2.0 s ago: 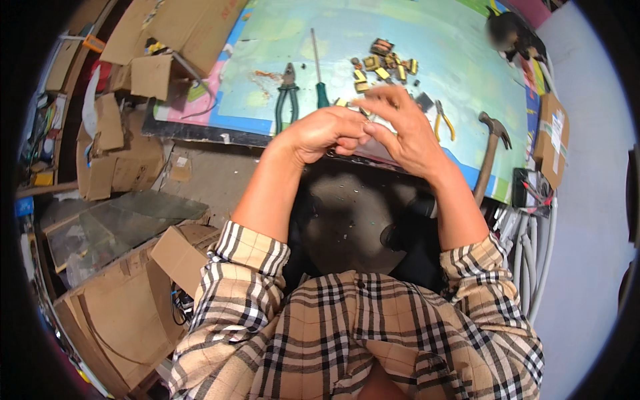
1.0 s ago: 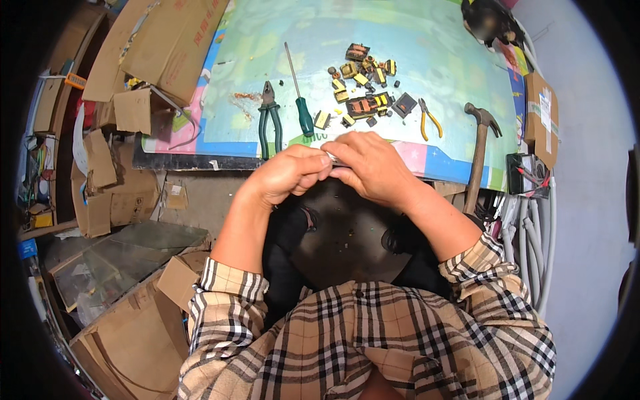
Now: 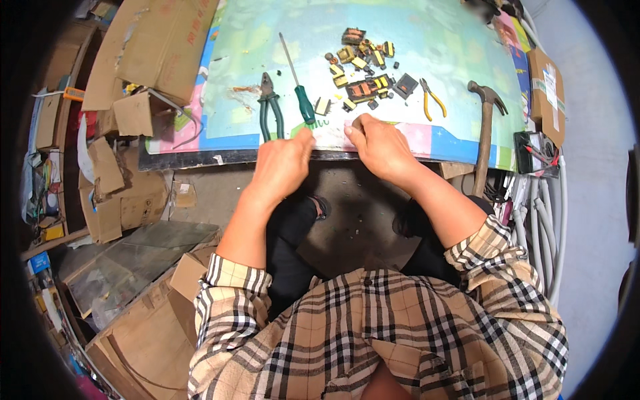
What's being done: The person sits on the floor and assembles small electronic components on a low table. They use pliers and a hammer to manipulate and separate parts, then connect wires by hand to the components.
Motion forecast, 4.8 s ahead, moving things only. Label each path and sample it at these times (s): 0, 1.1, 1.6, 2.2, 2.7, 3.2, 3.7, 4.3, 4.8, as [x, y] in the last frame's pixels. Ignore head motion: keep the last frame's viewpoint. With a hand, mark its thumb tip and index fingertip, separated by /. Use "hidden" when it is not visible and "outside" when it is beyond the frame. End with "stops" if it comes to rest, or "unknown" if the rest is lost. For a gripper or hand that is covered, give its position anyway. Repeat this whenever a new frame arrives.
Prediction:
green-handled pliers: [269, 103] [269, 103] [269, 103] [269, 103] [269, 103] [263, 94] [273, 88] [405, 192] [405, 186]
small copper-wound transformer coil: [333, 61] [333, 61] [334, 55] [408, 111] [418, 122] [425, 124] [437, 127] [455, 167] [453, 170]
left hand: [307, 141]/[303, 143] [318, 63]/[311, 66] [326, 59]/[318, 64] [375, 113]/[372, 100] [286, 118]/[258, 117] [270, 123]/[244, 113] [274, 123]/[274, 132] [377, 225]/[394, 194] [374, 216]/[395, 186]
right hand: [348, 133]/[360, 138] [349, 179]/[353, 173] [361, 178]/[364, 175] [394, 121]/[395, 110] [405, 119]/[410, 114] [417, 124]/[421, 119] [418, 121]/[416, 119] [443, 155]/[441, 153] [445, 162]/[445, 157]

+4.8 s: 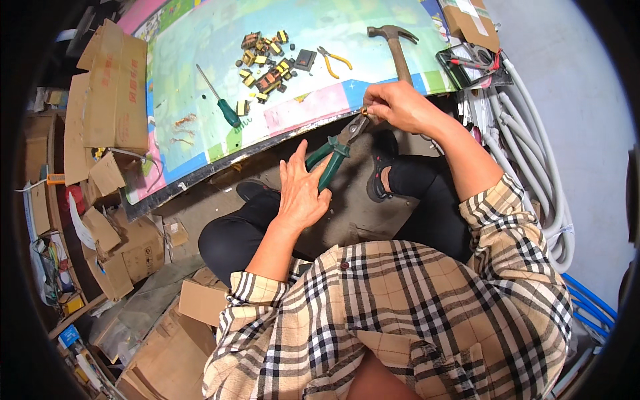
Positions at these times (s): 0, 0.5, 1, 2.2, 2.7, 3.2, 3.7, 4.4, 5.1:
green-handled pliers: [335, 149] [336, 149] [340, 150] [352, 139] [352, 137] [352, 136] stops
claw hammer with wooden handle: [399, 57] [399, 57] [399, 57] [412, 108] [390, 146] [390, 147] [393, 143] [400, 125] [396, 136]
left hand: [323, 191]/[332, 154] [320, 190]/[332, 153] [321, 189]/[322, 149] [339, 166]/[327, 142] unknown
right hand: [371, 110]/[371, 106] [373, 117]/[371, 114] [377, 121]/[379, 120] [410, 148]/[415, 145] [406, 180]/[416, 173] [406, 179]/[414, 173] [405, 175]/[413, 170] [406, 166]/[415, 163] [408, 171]/[416, 169]

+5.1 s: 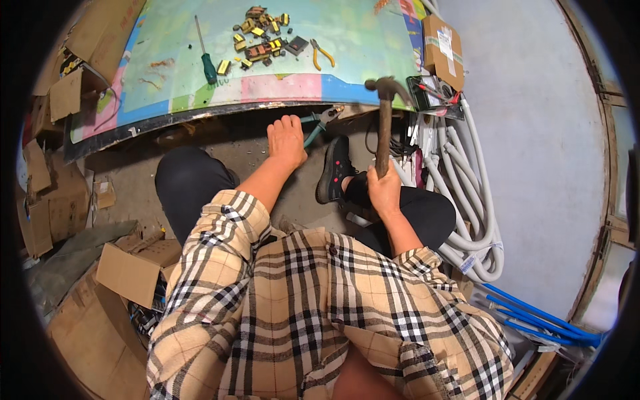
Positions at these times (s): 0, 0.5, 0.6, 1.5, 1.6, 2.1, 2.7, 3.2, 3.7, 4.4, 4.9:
green-handled pliers: [318, 123] [318, 123] [318, 123] [305, 121] [302, 117] [288, 97] [249, 91] [275, 87] [194, 77] [195, 60] [194, 79]
claw hammer with wooden handle: [385, 125] [372, 125] [381, 120] [375, 67] [374, 68] [392, 63] stops
small copper-wound transformer coil: [339, 109] [339, 110] [339, 109] [326, 101] [323, 96] [318, 80] [305, 61] [298, 70] [324, 68] [326, 74] [298, 67]
left hand: [297, 148]/[294, 121] [298, 149]/[293, 121] [298, 149]/[293, 121] [286, 153]/[278, 127] [281, 152]/[272, 127] [257, 132]/[253, 100] [232, 135]/[212, 93] [257, 123]/[239, 84] [207, 89]/[177, 105] [231, 76]/[215, 64] [301, 72]/[300, 64]
right hand: [370, 168]/[377, 168] [365, 165]/[371, 164] [368, 164]/[373, 163] [365, 78]/[361, 87] [361, 80]/[360, 88] [314, 69]/[313, 74] [306, 58]/[306, 63] [298, 67]/[307, 76] [323, 68]/[327, 70] [338, 60]/[334, 59] [302, 74]/[299, 63]

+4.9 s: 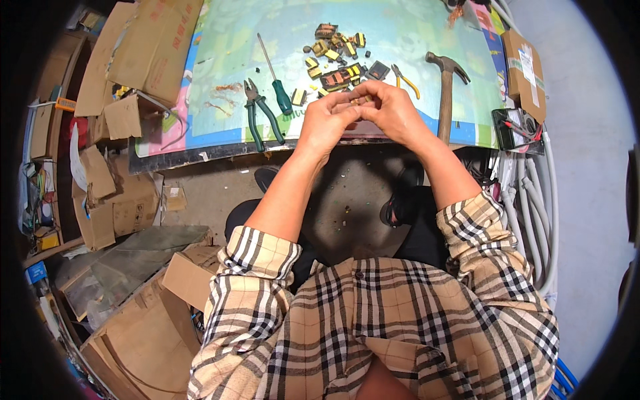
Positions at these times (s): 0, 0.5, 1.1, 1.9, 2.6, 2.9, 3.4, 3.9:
small copper-wound transformer coil: [354, 102] [341, 105] [342, 108] [343, 102] [361, 93] [347, 99] [343, 103] [336, 100]
left hand: [357, 107]/[356, 97] [335, 105]/[341, 97] [336, 109]/[342, 101] [335, 104]/[337, 98] [324, 110]/[327, 104] [339, 104]/[342, 104] [336, 103]/[335, 108] [333, 100]/[333, 104]
right hand: [357, 109]/[354, 98] [357, 114]/[356, 110] [349, 110]/[346, 99] [348, 103]/[345, 97] [361, 92]/[357, 89] [353, 100]/[347, 93] [349, 107]/[344, 100] [348, 103]/[345, 101]

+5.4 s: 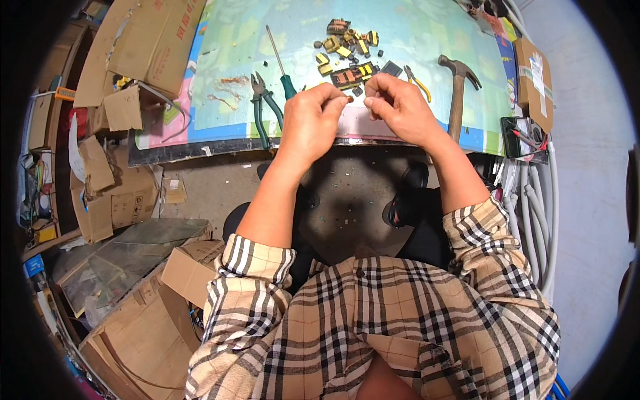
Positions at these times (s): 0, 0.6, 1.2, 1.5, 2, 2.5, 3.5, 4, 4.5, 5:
small copper-wound transformer coil: [350, 99] [343, 100] [348, 104] [354, 111] [353, 105] [349, 101] [348, 99] [352, 101] [346, 98] [337, 94]
right hand: [367, 104]/[373, 102] [380, 89]/[377, 81] [362, 104]/[364, 97] [363, 100]/[366, 94] [374, 93]/[377, 92] [361, 104]/[362, 94] [354, 107]/[362, 106] [364, 93]/[367, 90] [375, 96]/[376, 95] [375, 115]/[376, 114]

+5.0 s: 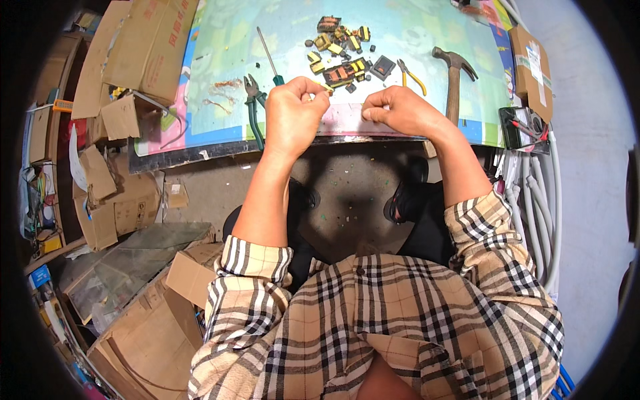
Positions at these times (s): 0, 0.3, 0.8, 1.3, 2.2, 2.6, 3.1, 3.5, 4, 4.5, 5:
small copper-wound transformer coil: [330, 93] [336, 98] [337, 98] [340, 100] [341, 101] [343, 101] [345, 98] [343, 96] [348, 94] [342, 93] [347, 96]
left hand: [325, 98]/[322, 98] [333, 101]/[332, 100] [333, 100]/[331, 100] [333, 102]/[332, 102] [335, 101]/[331, 101] [336, 104]/[334, 104] [337, 101]/[336, 102] [337, 99]/[331, 97] [342, 98]/[339, 98] [338, 96]/[337, 90] [339, 96]/[345, 94]
right hand: [370, 111]/[372, 111] [351, 99]/[350, 94] [354, 115]/[354, 116] [373, 84]/[371, 96] [350, 98]/[352, 94] [359, 86]/[358, 86] [368, 87]/[367, 91] [354, 95]/[349, 89] [352, 94]/[345, 91] [351, 100]/[350, 104] [359, 102]/[356, 108]

